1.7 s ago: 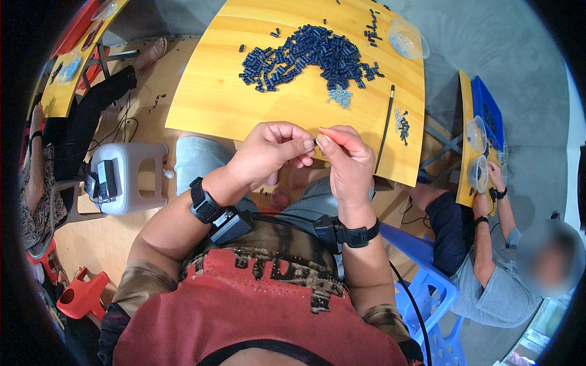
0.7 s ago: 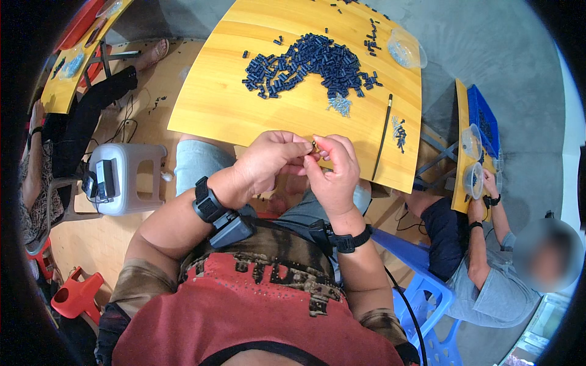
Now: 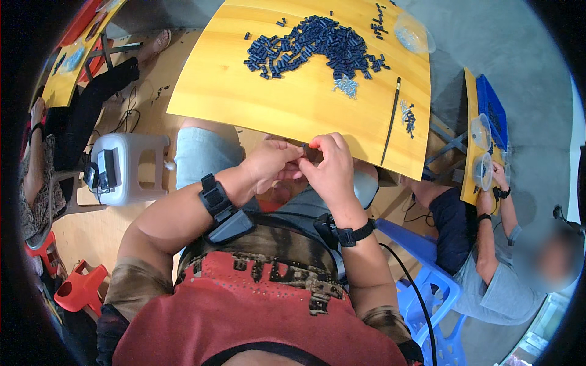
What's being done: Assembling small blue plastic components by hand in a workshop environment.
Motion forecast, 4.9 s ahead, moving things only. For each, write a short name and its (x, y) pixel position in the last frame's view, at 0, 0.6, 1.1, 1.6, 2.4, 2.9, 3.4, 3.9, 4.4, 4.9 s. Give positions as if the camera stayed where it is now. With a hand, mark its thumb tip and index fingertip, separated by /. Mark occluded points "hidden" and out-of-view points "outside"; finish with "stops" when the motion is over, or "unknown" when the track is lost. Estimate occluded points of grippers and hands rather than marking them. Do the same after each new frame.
small dark blue plastic connector: (306, 150) (306, 152) (307, 152) (337, 157) hidden hidden hidden hidden hidden hidden
small dark blue plastic connector: (387, 67) (387, 67) (387, 67) (387, 67) (387, 67) (387, 67) (387, 67) (386, 70) (337, 99) (316, 121)
left hand: (300, 150)/(305, 156) (303, 148)/(309, 153) (302, 149)/(309, 152) (309, 156)/(312, 161) (293, 125)/(298, 127) (297, 92)/(302, 94) (292, 100)/(300, 99) (291, 98)/(299, 96) (303, 105)/(308, 103) (306, 114)/(308, 119)
right hand: (304, 162)/(315, 149) (308, 159)/(316, 156) (308, 157)/(314, 151) (329, 166)/(340, 154) (412, 180)/(415, 178) (442, 140)/(443, 136) (394, 77)/(396, 77) (386, 76)/(387, 74) (332, 109)/(336, 103) (313, 130)/(317, 118)

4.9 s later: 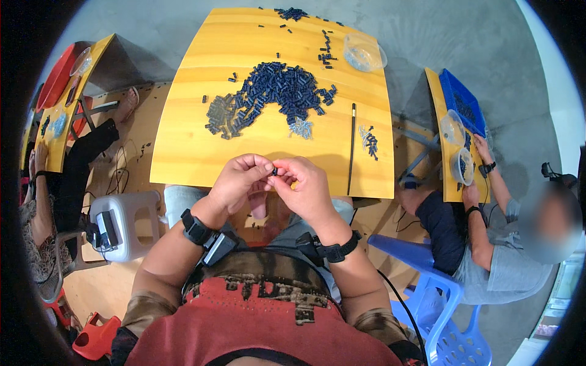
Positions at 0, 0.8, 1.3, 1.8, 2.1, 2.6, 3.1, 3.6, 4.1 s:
small dark blue plastic connector: (275, 171) (278, 170) (276, 169) (275, 159) (266, 139) (257, 138) stops
left hand: (266, 165)/(270, 168) (271, 170)/(277, 172) (265, 159)/(274, 170) (271, 160)/(274, 162) (262, 143)/(265, 146) (254, 148)/(257, 145) (253, 149)/(255, 147) (252, 142)/(254, 141) (251, 144)/(254, 142)
right hand: (274, 179)/(275, 168) (284, 180)/(282, 166) (280, 178)/(282, 166) (284, 168)/(285, 155) (341, 109)/(343, 105) (328, 74)/(332, 72) (326, 79)/(327, 80) (342, 102)/(344, 101) (320, 81)/(322, 81)

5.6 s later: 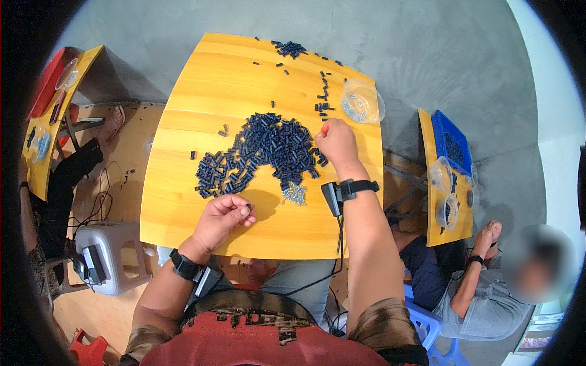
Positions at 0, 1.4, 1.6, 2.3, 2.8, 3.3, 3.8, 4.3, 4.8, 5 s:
small dark blue plastic connector: (249, 207) (283, 258) (283, 260) (277, 265) (277, 260) (272, 258) stops
left hand: (243, 211)/(246, 209) (277, 264)/(280, 260) (278, 266)/(281, 261) (274, 269)/(272, 265) (272, 266)/(271, 260) (269, 263)/(268, 259) (268, 258)/(270, 255) (268, 255)/(274, 253) stops
right hand: (323, 135)/(326, 133) (292, 261)/(288, 252) (291, 264)/(288, 255) (285, 271)/(283, 267) (283, 266)/(282, 258) (280, 264)/(279, 260) (269, 270)/(274, 253) (274, 264)/(277, 254) (274, 268)/(276, 263) (273, 265)/(277, 261)

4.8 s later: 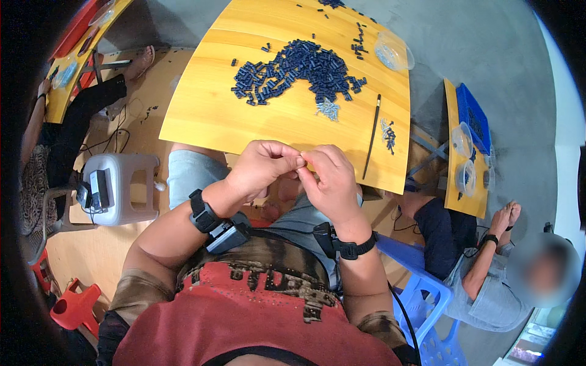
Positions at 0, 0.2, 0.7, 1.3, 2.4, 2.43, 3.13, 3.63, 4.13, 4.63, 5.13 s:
small dark blue plastic connector: (300, 157) (301, 156) (286, 133) (274, 123) (266, 120) (266, 120) (266, 119) (275, 120) stops
left hand: (298, 156)/(302, 162) (296, 156)/(300, 161) (281, 134)/(284, 137) (268, 126)/(272, 125) (261, 123)/(265, 122) (260, 122)/(264, 121) (259, 122)/(263, 120) (268, 122)/(271, 121) unknown
right hand: (303, 169)/(307, 161) (302, 166)/(307, 159) (343, 137)/(345, 133) (350, 106)/(351, 105) (342, 115)/(346, 115) (344, 116)/(348, 117) (387, 142)/(390, 143) (386, 142)/(388, 140) (341, 118)/(342, 105) (346, 106)/(341, 99) (342, 105)/(338, 100)

